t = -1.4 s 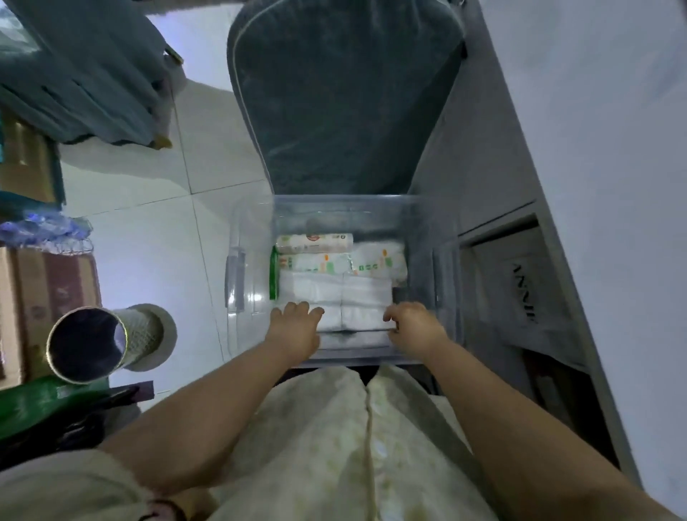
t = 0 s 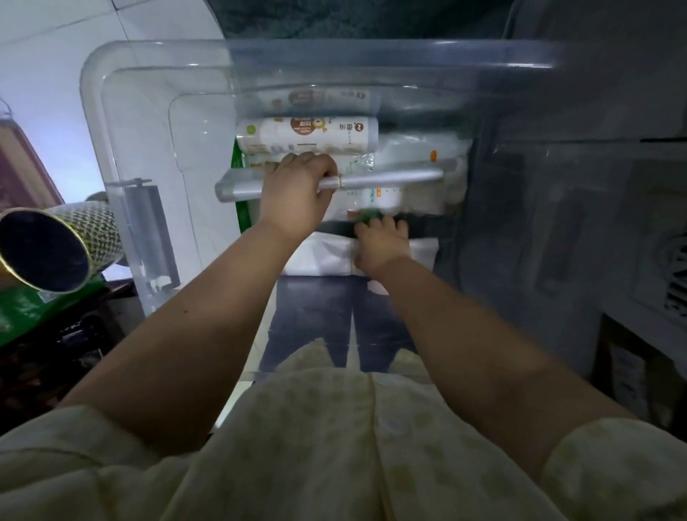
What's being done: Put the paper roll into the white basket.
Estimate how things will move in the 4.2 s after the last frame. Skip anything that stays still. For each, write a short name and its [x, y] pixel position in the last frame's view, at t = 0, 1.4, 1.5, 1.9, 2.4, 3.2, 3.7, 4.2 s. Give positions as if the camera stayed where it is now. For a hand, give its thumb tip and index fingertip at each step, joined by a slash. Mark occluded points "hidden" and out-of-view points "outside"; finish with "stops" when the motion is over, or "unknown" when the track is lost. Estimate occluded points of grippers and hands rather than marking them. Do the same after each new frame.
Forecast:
white paper roll with rubber band: [335, 183] outside outside outside outside outside outside outside
white paper roll with rubber band: [356, 256] outside outside outside outside outside outside outside
left hand: [328, 181]/[329, 174] outside outside outside outside outside outside outside
right hand: [364, 252]/[361, 234] outside outside outside outside outside outside outside

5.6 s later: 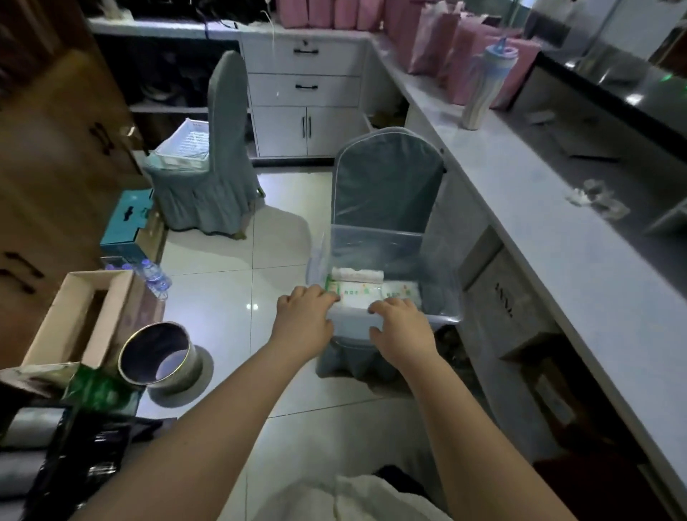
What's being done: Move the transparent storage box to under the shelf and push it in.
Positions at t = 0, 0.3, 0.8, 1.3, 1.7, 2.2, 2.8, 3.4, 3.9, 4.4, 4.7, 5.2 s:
transparent storage box: [384, 281] [384, 281] [384, 281] [384, 281] [384, 281] [375, 343] [411, 385] outside outside hidden hidden hidden
left hand: [332, 314]/[338, 289] [355, 215]/[364, 196] [419, 147]/[429, 134] [465, 163]/[483, 159] [397, 218]/[416, 219] [348, 232]/[356, 236] [362, 231]/[386, 248] [422, 306]/[501, 309] outside unknown
right hand: [374, 323]/[369, 304] [386, 243]/[386, 227] [434, 172]/[433, 162] [462, 188]/[472, 182] [385, 244]/[408, 243] [338, 302]/[358, 318] [341, 306]/[363, 328] [218, 501]/outside unknown

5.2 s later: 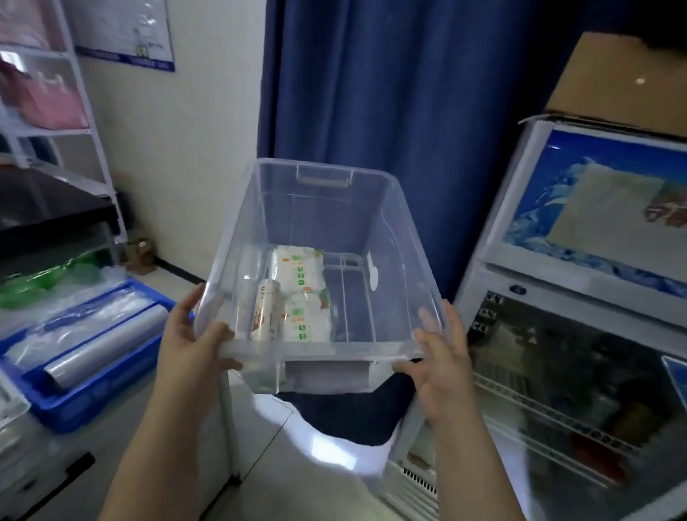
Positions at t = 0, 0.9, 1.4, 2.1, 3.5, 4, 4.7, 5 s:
transparent storage box: [320, 279] [244, 173] [216, 162] [185, 145] outside outside outside outside
left hand: [231, 314]/[207, 284] [196, 204]/[175, 186] [181, 197]/[163, 178] [158, 172]/[142, 161] outside outside outside outside
right hand: [415, 331]/[441, 298] [298, 193]/[305, 177] [260, 183]/[264, 170] [220, 163]/[219, 152] [37, 120]/[33, 111] outside outside outside

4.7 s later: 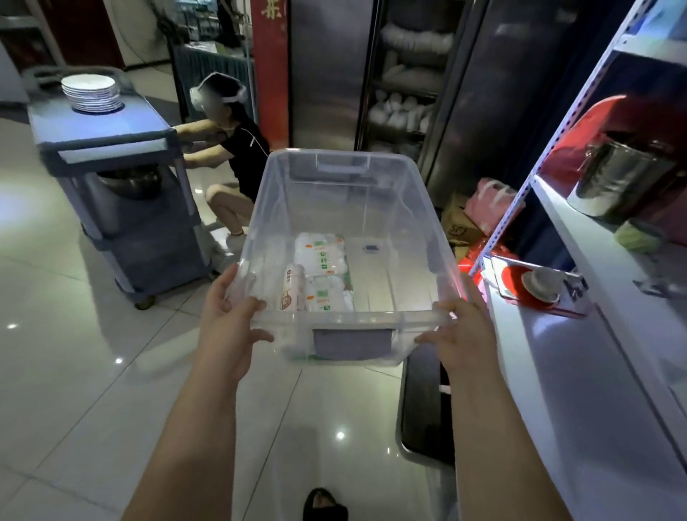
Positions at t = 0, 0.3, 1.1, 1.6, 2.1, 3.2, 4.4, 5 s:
transparent storage box: [346, 258] [367, 191] [397, 273] [424, 292] [430, 311] [449, 321] stops
transparent box lid: hidden hidden [482, 343] [482, 343] [482, 343] [482, 343] [480, 394] [475, 363]
left hand: [262, 295]/[241, 267] [303, 212]/[289, 187] [353, 230]/[363, 220] [391, 244]/[402, 239] [399, 258]/[414, 258] [444, 278]/[454, 276] [481, 407]/[477, 404] [464, 347]/[486, 374]
right hand: [437, 304]/[459, 272] [443, 225]/[458, 206] [400, 294]/[420, 292] [420, 304]/[437, 305] [419, 316]/[432, 328] [440, 333]/[444, 346] [443, 405]/[443, 399] [447, 385]/[450, 386]

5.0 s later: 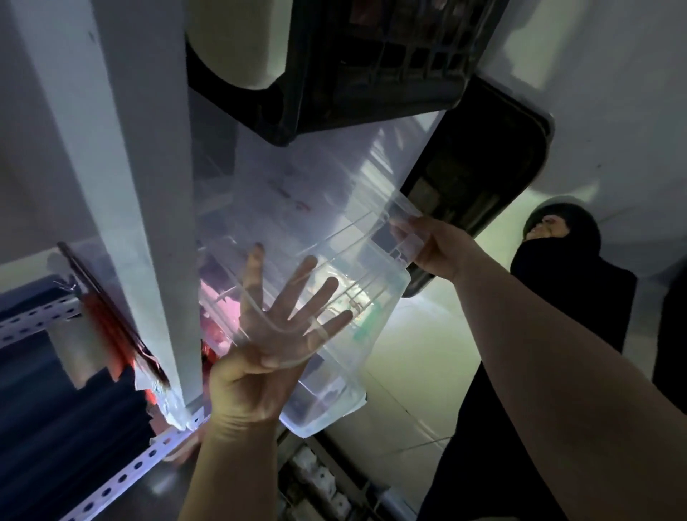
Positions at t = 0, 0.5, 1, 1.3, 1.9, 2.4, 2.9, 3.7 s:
transparent storage box: [327, 333] [327, 333] [327, 333] [327, 333] [327, 333] [332, 327] [308, 305] [317, 296]
transparent box lid: [306, 258] [362, 260] [328, 329] [286, 370] [279, 386] [289, 374] [263, 357] [270, 350]
right hand: [400, 225]/[394, 220] [482, 247]/[479, 200] [483, 334]/[493, 266] [382, 402]/[371, 357] [313, 417]/[292, 359] [360, 414]/[354, 402] [303, 355]/[295, 365] [314, 345]/[312, 345]

